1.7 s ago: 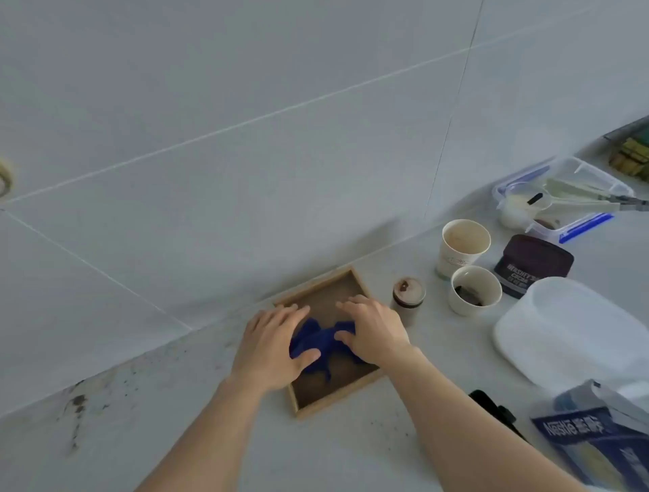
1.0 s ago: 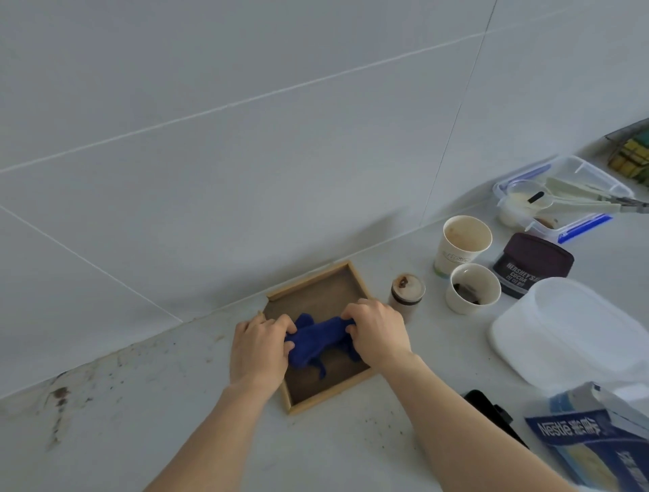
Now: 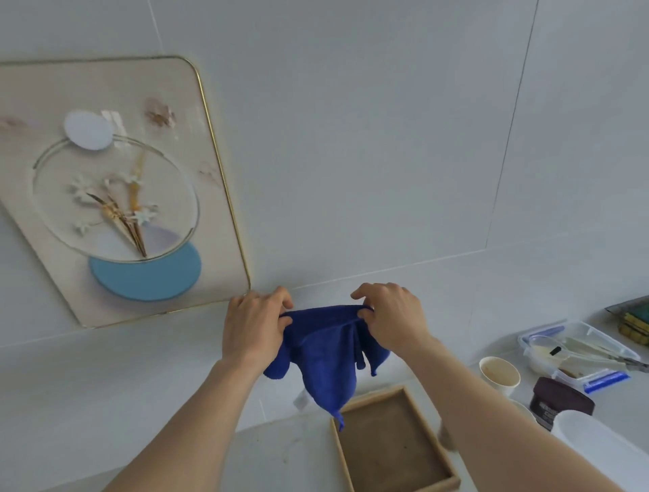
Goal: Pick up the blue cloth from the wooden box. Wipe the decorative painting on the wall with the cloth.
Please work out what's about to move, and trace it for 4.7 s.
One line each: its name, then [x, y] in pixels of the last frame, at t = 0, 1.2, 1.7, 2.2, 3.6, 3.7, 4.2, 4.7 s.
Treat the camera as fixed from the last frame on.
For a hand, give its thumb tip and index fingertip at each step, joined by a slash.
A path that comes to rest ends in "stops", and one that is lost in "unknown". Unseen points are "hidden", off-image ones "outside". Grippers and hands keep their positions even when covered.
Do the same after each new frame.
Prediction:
blue cloth: [327, 350] [136, 281] [160, 256] [190, 193] [209, 250] [208, 255] [168, 209] [140, 144]
left hand: [285, 311]/[286, 304] [157, 218]/[140, 217] [158, 228]/[144, 192] [150, 183]/[136, 146] [156, 186]/[138, 147] stops
right hand: [368, 304]/[354, 291] [173, 190]/[175, 206] [185, 200]/[189, 183] [204, 148]/[194, 123] [241, 229]/[209, 211] [243, 233]/[209, 217] [191, 149]/[183, 126] [147, 99]/[149, 68]

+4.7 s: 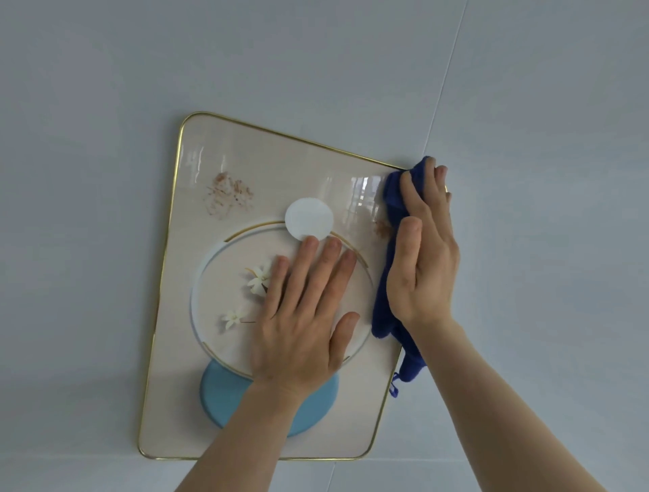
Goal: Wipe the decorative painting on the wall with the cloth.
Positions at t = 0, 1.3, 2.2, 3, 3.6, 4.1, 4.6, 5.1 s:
blue cloth: [389, 264] [369, 235] [416, 479] outside [313, 466] [285, 174] [227, 173] [213, 185]
left hand: [349, 306]/[342, 249] [346, 303]/[333, 248] [351, 306]/[337, 250] outside/[479, 379] [293, 336]/[260, 304] [200, 234]/[176, 160] [184, 240]/[170, 180] [177, 237]/[168, 180]
right hand: [414, 216]/[407, 181] [370, 249]/[369, 225] [413, 387]/[380, 371] [470, 409]/[443, 398] [301, 390]/[299, 358] [294, 191]/[299, 152] [223, 179]/[254, 141] [213, 198]/[216, 163]

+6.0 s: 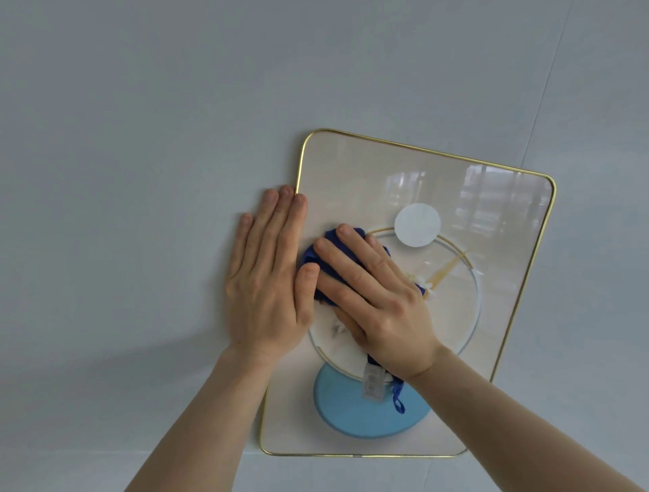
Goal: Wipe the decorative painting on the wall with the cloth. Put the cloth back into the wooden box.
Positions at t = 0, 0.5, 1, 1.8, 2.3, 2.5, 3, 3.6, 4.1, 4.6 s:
blue cloth: [327, 262] [349, 286] [337, 359] outside outside outside outside outside outside outside
left hand: [306, 250]/[291, 196] [308, 251]/[290, 197] [302, 245]/[292, 197] outside/[378, 469] outside outside outside outside outside outside
right hand: [337, 283]/[319, 257] [358, 303]/[341, 280] [329, 379]/[304, 363] outside outside outside outside outside outside outside

